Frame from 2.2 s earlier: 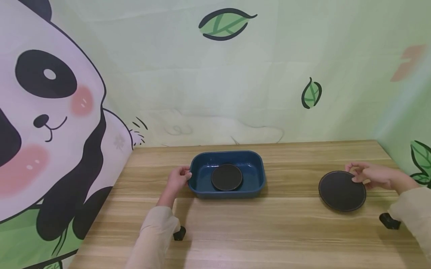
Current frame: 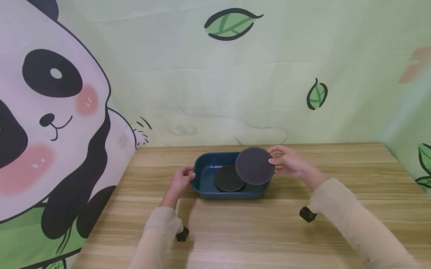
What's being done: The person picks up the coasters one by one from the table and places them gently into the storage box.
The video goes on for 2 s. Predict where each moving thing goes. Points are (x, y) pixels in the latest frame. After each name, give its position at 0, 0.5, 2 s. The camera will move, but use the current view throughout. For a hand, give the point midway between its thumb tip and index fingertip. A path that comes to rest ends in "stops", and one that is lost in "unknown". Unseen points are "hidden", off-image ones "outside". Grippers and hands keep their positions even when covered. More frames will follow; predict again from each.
round dark coaster: (255, 166) (240, 166) (230, 177)
right hand: (261, 156) (247, 157) (238, 169)

